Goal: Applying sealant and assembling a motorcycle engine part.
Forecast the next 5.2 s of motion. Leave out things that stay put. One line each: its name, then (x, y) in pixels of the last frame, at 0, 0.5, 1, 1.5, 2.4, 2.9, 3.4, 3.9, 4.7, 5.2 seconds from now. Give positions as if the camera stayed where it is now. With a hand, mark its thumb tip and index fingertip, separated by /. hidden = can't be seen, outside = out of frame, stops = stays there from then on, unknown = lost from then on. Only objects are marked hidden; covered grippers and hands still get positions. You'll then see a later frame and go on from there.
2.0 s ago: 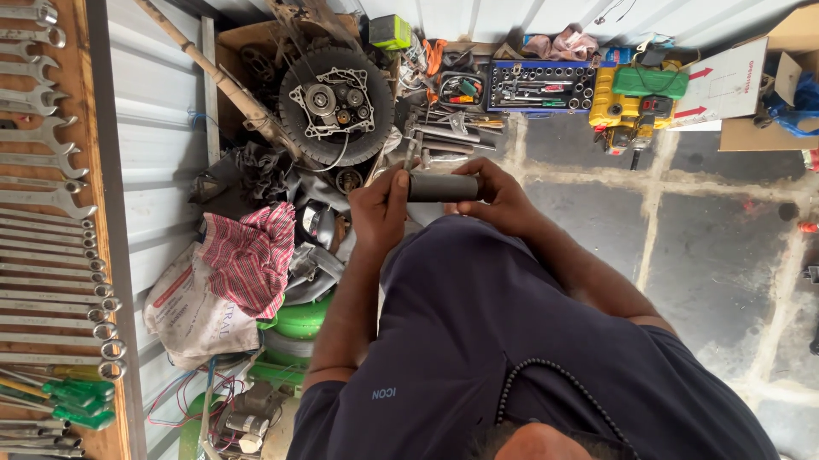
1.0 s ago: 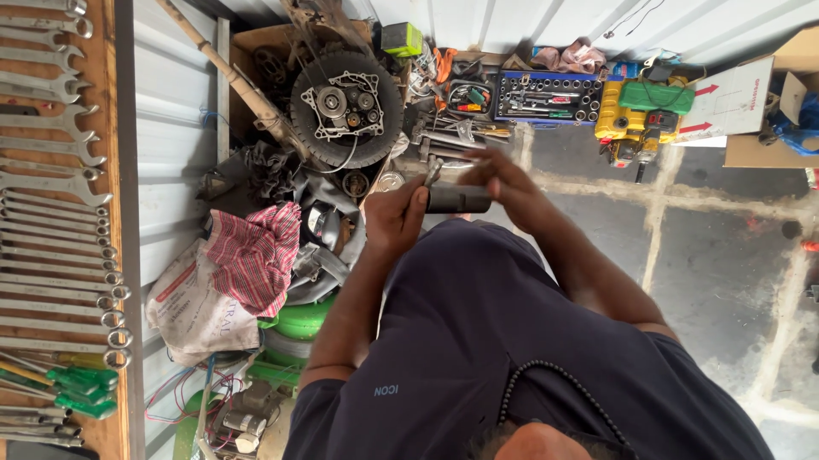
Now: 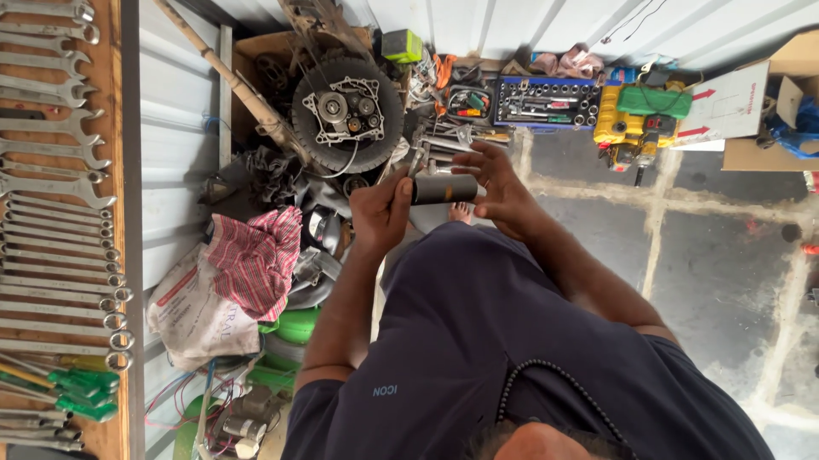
dark gray pipe sleeve: (443, 189) (452, 194) (457, 191) (450, 194) (453, 197) (455, 201) (458, 198) (461, 197) (466, 191) (465, 185)
thin metal blade tool: (412, 167) (420, 171) (420, 169) (418, 177) (423, 180) (426, 184) (427, 184) (435, 183) (434, 176) (431, 170)
left hand: (408, 180)/(411, 164) (417, 183)/(417, 168) (417, 181)/(420, 165) (414, 186)/(415, 168) (418, 192)/(420, 175) (421, 197)/(423, 180) (423, 195)/(425, 179) (433, 195)/(432, 177) (433, 186)/(436, 170) (429, 179)/(436, 162)
right hand: (479, 207)/(467, 159) (486, 169)/(458, 201) (504, 179)/(455, 198) (486, 210)/(454, 170) (488, 171)/(458, 205) (493, 175)/(451, 202) (499, 178)/(456, 200) (503, 175)/(459, 182) (498, 188)/(472, 174) (495, 181)/(472, 171)

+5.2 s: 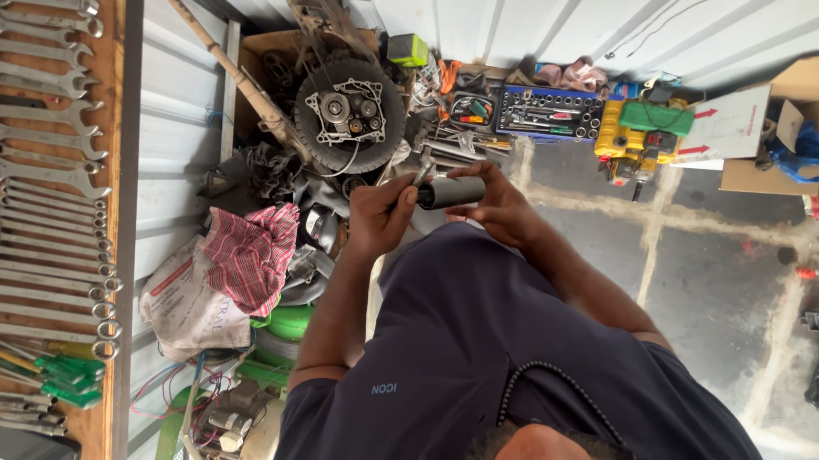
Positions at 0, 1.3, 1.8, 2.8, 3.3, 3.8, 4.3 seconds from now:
dark gray pipe sleeve: (452, 193) (445, 194) (450, 196) (471, 189) (464, 189) hidden hidden
thin metal blade tool: (418, 178) (402, 172) (446, 165) (470, 172) (465, 164) stops
left hand: (416, 186)/(423, 170) (395, 185)/(411, 178) (439, 178)/(445, 172) (468, 186)/(463, 184) (459, 181)/(452, 180) (452, 187)/(454, 181) (453, 185)/(454, 180)
right hand: (482, 191)/(461, 179) (490, 166)/(457, 195) (480, 189)/(447, 170) (471, 161)/(454, 190) (480, 168)/(451, 192) (480, 178)/(446, 179) (480, 177)/(437, 168)

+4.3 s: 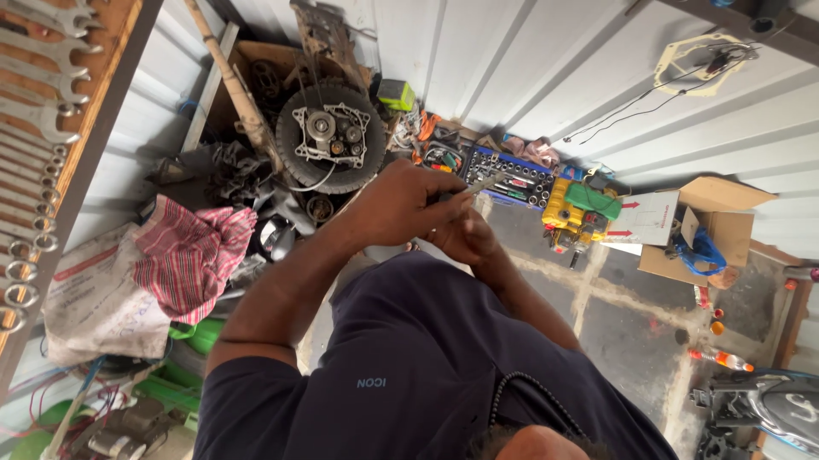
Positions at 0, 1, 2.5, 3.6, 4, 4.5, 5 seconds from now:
right hand: (470, 208)/(430, 193) (468, 198)/(429, 195) (462, 207)/(437, 221) (459, 220)/(437, 217) (455, 212)/(428, 215) (452, 204)/(427, 204) (459, 209)/(429, 204)

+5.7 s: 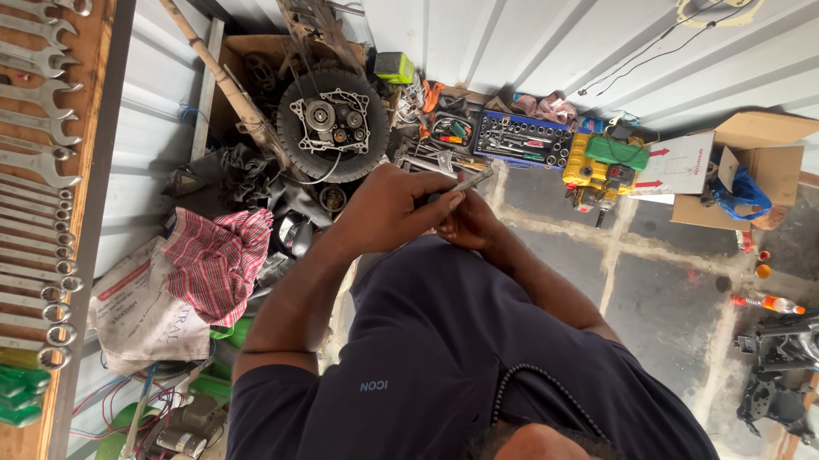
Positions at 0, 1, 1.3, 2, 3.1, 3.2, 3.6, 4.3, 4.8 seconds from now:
dark gray pipe sleeve: hidden hidden hidden (449, 211) (460, 197) (458, 198) (455, 197) stops
thin metal blade tool: (461, 188) (472, 191) (471, 199) (454, 185) (455, 173) (456, 172) (455, 167) (452, 169) (444, 161)
left hand: (456, 201)/(461, 190) (465, 207)/(471, 198) (462, 213)/(468, 202) (447, 198)/(452, 188) (461, 179)/(457, 168) (464, 181)/(455, 169) (455, 178)/(451, 169) (449, 181)/(447, 169) (444, 174)/(441, 165)
right hand: (468, 186)/(443, 204) (469, 185)/(448, 208) (464, 215)/(445, 208) (465, 216)/(441, 191) (468, 208)/(453, 177) (465, 209)/(448, 180) (477, 193)/(444, 187) (470, 184)/(440, 200) (470, 187)/(442, 186)

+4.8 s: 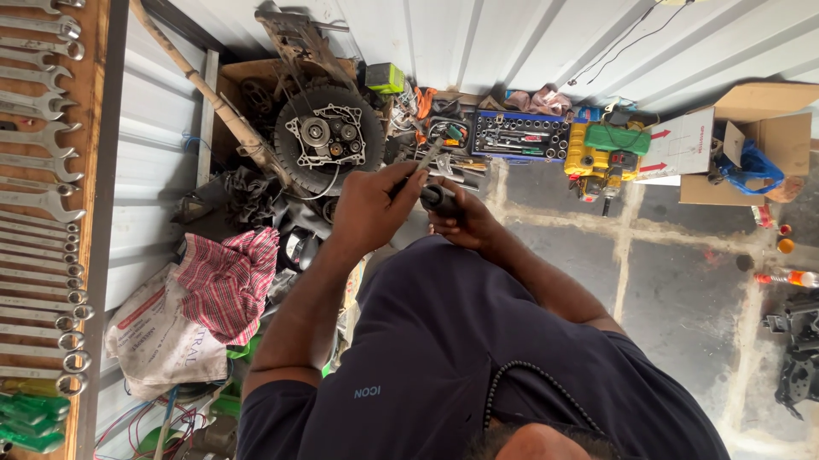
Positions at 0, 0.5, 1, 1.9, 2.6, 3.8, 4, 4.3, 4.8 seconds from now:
dark gray pipe sleeve: (440, 201) (439, 204) (444, 200) (457, 203) (453, 205) (439, 193) (451, 202) (443, 195) (450, 206)
thin metal blade tool: (424, 164) (426, 166) (435, 175) (450, 171) (441, 179) (425, 165) (430, 170) (428, 170) (433, 181)
left hand: (424, 177)/(422, 168) (421, 179)/(422, 170) (431, 190)/(432, 176) (442, 189)/(444, 176) (439, 192)/(440, 178) (420, 181)/(423, 168) (423, 184)/(425, 173) (422, 187)/(426, 172) (427, 193)/(429, 179)
right hand: (459, 188)/(432, 189) (460, 187)/(428, 195) (465, 182)/(432, 190) (470, 168)/(439, 207) (469, 171)/(441, 206) (464, 202)/(443, 177) (471, 175)/(440, 198) (481, 175)/(439, 187) (475, 171)/(439, 203)

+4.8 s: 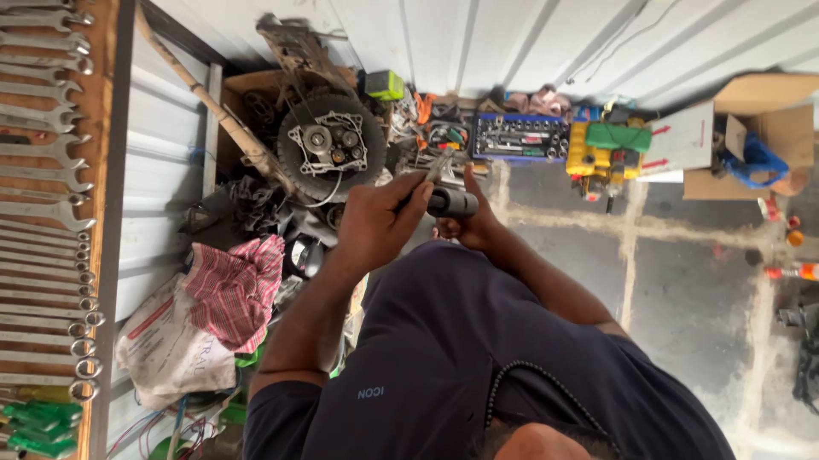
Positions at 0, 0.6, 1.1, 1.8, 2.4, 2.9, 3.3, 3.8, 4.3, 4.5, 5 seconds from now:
thin metal blade tool: (433, 175) (429, 167) (427, 159) (431, 160) (434, 165) (437, 161) (441, 166) (439, 170) stops
right hand: (475, 167)/(440, 200) (472, 166)/(443, 197) (470, 198)/(445, 187) (479, 180)/(459, 199) (475, 172)/(448, 185) (476, 193)/(451, 182) (490, 179)/(450, 187) (493, 172)/(447, 201) (489, 175)/(455, 211) (473, 187)/(440, 187) (492, 181)/(442, 192)

